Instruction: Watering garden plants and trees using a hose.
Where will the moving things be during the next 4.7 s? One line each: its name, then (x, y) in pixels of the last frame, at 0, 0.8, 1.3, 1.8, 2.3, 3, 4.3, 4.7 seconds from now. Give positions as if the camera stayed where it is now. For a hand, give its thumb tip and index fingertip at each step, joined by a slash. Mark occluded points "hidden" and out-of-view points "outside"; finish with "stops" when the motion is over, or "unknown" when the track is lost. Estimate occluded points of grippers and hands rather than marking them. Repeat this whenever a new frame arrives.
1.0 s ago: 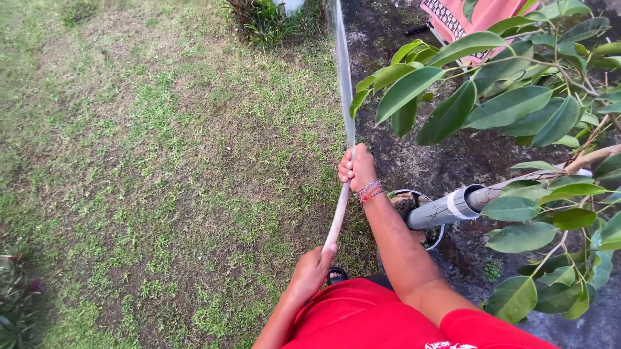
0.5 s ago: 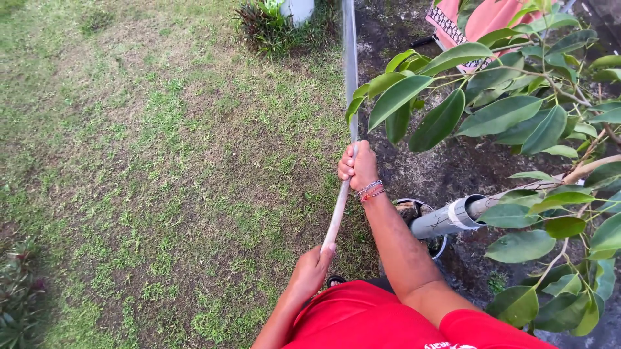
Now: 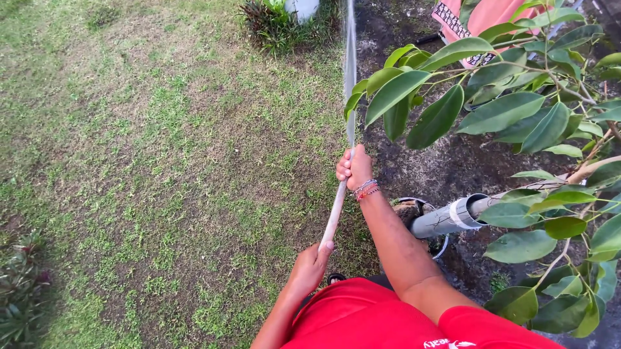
white garden hose: (336, 211) (333, 220) (331, 227) (326, 227) (322, 219) (325, 223) stops
left hand: (330, 244)/(326, 264) (326, 252)/(322, 273) (324, 261)/(320, 282) (319, 259)/(316, 282) (316, 249)/(317, 268) (319, 251)/(317, 271) (313, 254)/(309, 275) (313, 254)/(316, 267)
right hand: (355, 147)/(350, 154) (351, 160)/(345, 167) (345, 165)/(338, 173) (339, 166)/(333, 172) (336, 162)/(330, 167) (330, 177)/(326, 180) (325, 178)/(321, 183) (336, 176)/(329, 184)

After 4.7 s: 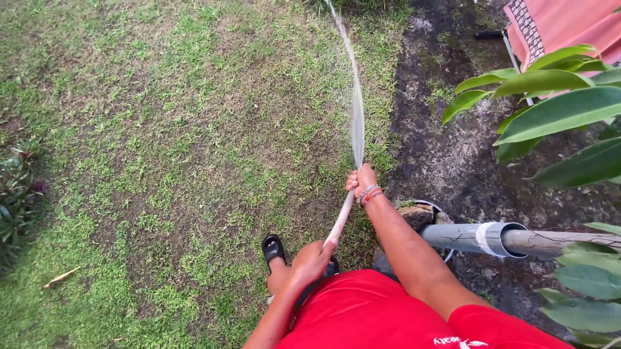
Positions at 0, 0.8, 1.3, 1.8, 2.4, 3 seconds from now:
white garden hose: (343, 215) (346, 204) (333, 209) (322, 224) (322, 230) (305, 229)
left hand: (333, 244)/(329, 255) (335, 237)/(330, 255) (326, 244)/(322, 262) (317, 259)/(314, 280) (317, 266)/(320, 277) (304, 268)/(305, 287)
right hand: (367, 163)/(358, 170) (369, 142)/(364, 148) (350, 141)/(343, 150) (323, 161)/(318, 172) (323, 160)/(318, 170) (302, 161)/(298, 171)

